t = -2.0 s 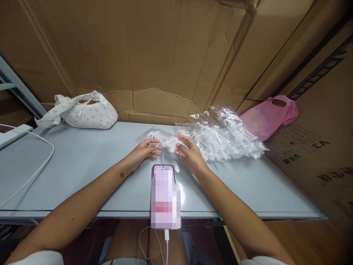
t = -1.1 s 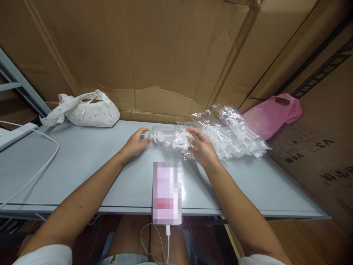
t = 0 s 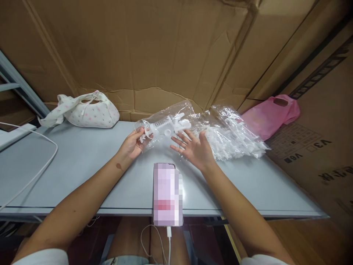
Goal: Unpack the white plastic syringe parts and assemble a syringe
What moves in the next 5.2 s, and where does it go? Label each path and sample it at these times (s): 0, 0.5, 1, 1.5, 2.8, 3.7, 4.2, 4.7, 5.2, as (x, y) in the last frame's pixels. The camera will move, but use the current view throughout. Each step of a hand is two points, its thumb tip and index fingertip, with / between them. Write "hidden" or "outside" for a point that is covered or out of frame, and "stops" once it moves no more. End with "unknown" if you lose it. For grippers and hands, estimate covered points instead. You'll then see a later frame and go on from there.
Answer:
clear plastic bag: (168, 127) (182, 132) (180, 135) (183, 135) (189, 136) (190, 133) (188, 130) (188, 128) (186, 124)
clear syringe barrel: (164, 127) (183, 130) (182, 129) (188, 131) (171, 124) (149, 124) stops
white syringe plunger with cap: (149, 134) (169, 143) (170, 143) (174, 141) (149, 125) (139, 132) stops
bunch of small white nozzles: (181, 125) hidden hidden hidden hidden hidden hidden (195, 131) (176, 138)
left hand: (146, 130)/(145, 129) (161, 142)/(149, 123) (160, 143)/(158, 144) (154, 139)/(155, 140) (135, 123)/(134, 122) (134, 141)/(136, 136) (154, 136)/(156, 133) (157, 139)/(161, 140) (157, 143)/(153, 143)
right hand: (202, 129)/(185, 130) (185, 135)/(187, 137) (187, 132)/(186, 135) (194, 133)/(197, 134) (201, 132)/(202, 131) (201, 131)/(204, 128) (193, 132)/(197, 130) (190, 133)/(192, 126) (183, 138)/(190, 123)

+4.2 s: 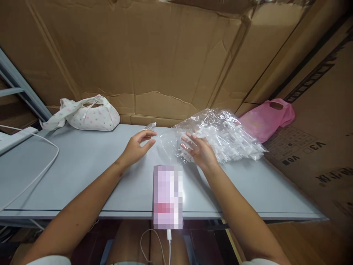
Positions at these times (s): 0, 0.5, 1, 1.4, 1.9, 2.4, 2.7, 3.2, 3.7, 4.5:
clear plastic bag: (188, 132) (187, 131) (185, 127) (187, 127) (192, 124) (199, 122) (170, 151) (161, 188) (163, 166) (167, 130)
bunch of small white nozzles: hidden (194, 134) (176, 141) (164, 148) (159, 150) stops
left hand: (155, 139)/(156, 135) (157, 142)/(161, 143) (157, 146)/(153, 146) (157, 147)/(156, 145) (157, 155)/(159, 147) (156, 141)/(156, 137) (144, 127)/(154, 133) (158, 139)/(156, 144) (162, 144)/(161, 148) (157, 139)/(157, 142)
right hand: (192, 135)/(196, 133) (189, 136)/(191, 129) (183, 140)/(189, 126) (178, 142)/(182, 132) (185, 137)/(187, 128) (197, 135)/(203, 120) (183, 153)/(174, 137) (179, 142)/(177, 145) (188, 136)/(188, 137) (180, 142)/(179, 144)

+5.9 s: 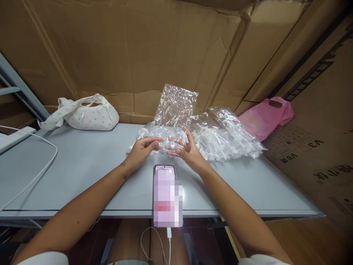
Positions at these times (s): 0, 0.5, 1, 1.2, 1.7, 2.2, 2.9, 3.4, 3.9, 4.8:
clear plastic bag: (174, 118) (176, 114) (170, 116) (175, 112) (172, 114) (169, 124) (166, 156) (164, 177) (167, 177) (136, 129)
left hand: (160, 142)/(163, 141) (158, 141)/(149, 124) (163, 147)/(159, 144) (165, 148)/(160, 145) (156, 138)/(159, 140) (155, 139)/(156, 135) (162, 147)/(160, 148) (154, 139)/(151, 142) (155, 138)/(153, 137) (120, 126)/(124, 121)
right hand: (176, 149)/(184, 126) (174, 144)/(179, 131) (172, 147)/(172, 139) (171, 147)/(172, 144) (175, 142)/(173, 143) (176, 144)/(173, 145) (184, 137)/(185, 142) (182, 138)/(183, 143) (187, 136)/(185, 137) (182, 138)/(180, 138)

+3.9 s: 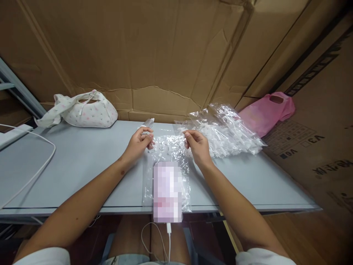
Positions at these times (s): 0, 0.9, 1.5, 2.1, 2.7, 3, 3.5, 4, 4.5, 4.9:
clear plastic bag: (167, 173) (134, 125) (125, 131) (113, 139) stops
clear syringe barrel: (149, 123) (149, 123) (149, 123) (154, 125) (182, 132) (185, 130) (176, 139) (173, 142) (177, 139) (177, 138)
white syringe plunger with cap: (141, 131) (141, 131) (141, 131) (145, 133) (166, 147) (194, 130) (199, 129) (194, 136) (197, 133) (197, 132)
left hand: (154, 134)/(152, 133) (119, 123)/(122, 118) (134, 126)/(135, 125) (144, 139)/(141, 141) (167, 151)/(169, 157) (160, 142)/(161, 141) (163, 149)/(161, 149) (155, 140)/(152, 155) (164, 148)/(161, 152) (164, 144)/(162, 143)
right hand: (186, 132)/(185, 134) (182, 134)/(179, 134) (180, 136)/(177, 138) (180, 137)/(176, 138) (182, 141)/(175, 130) (183, 137)/(188, 129) (183, 138)/(181, 137) (180, 144)/(177, 138) (182, 138)/(182, 138) (182, 138)/(182, 137)

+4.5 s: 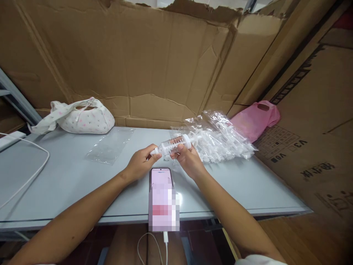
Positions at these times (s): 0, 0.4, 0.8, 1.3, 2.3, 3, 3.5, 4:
clear syringe barrel: (172, 146) (172, 144) (171, 144) (172, 144) (177, 141) (166, 150) (164, 154) (155, 144)
white syringe plunger with cap: (191, 140) (191, 140) (190, 140) (191, 140) (194, 137) (183, 142) (179, 148) (185, 141)
left hand: (161, 154)/(157, 158) (161, 150)/(158, 149) (156, 146)/(158, 150) (155, 142)/(153, 160) (156, 157)/(158, 157) (167, 168)/(164, 144) (165, 158)/(167, 159) (158, 148)/(155, 141)
right hand: (178, 145)/(178, 144) (177, 145)/(178, 143) (176, 145)/(178, 144) (177, 146)/(177, 143) (183, 141)/(184, 138) (178, 147)/(171, 142) (178, 142)/(168, 144) (189, 135)/(185, 134)

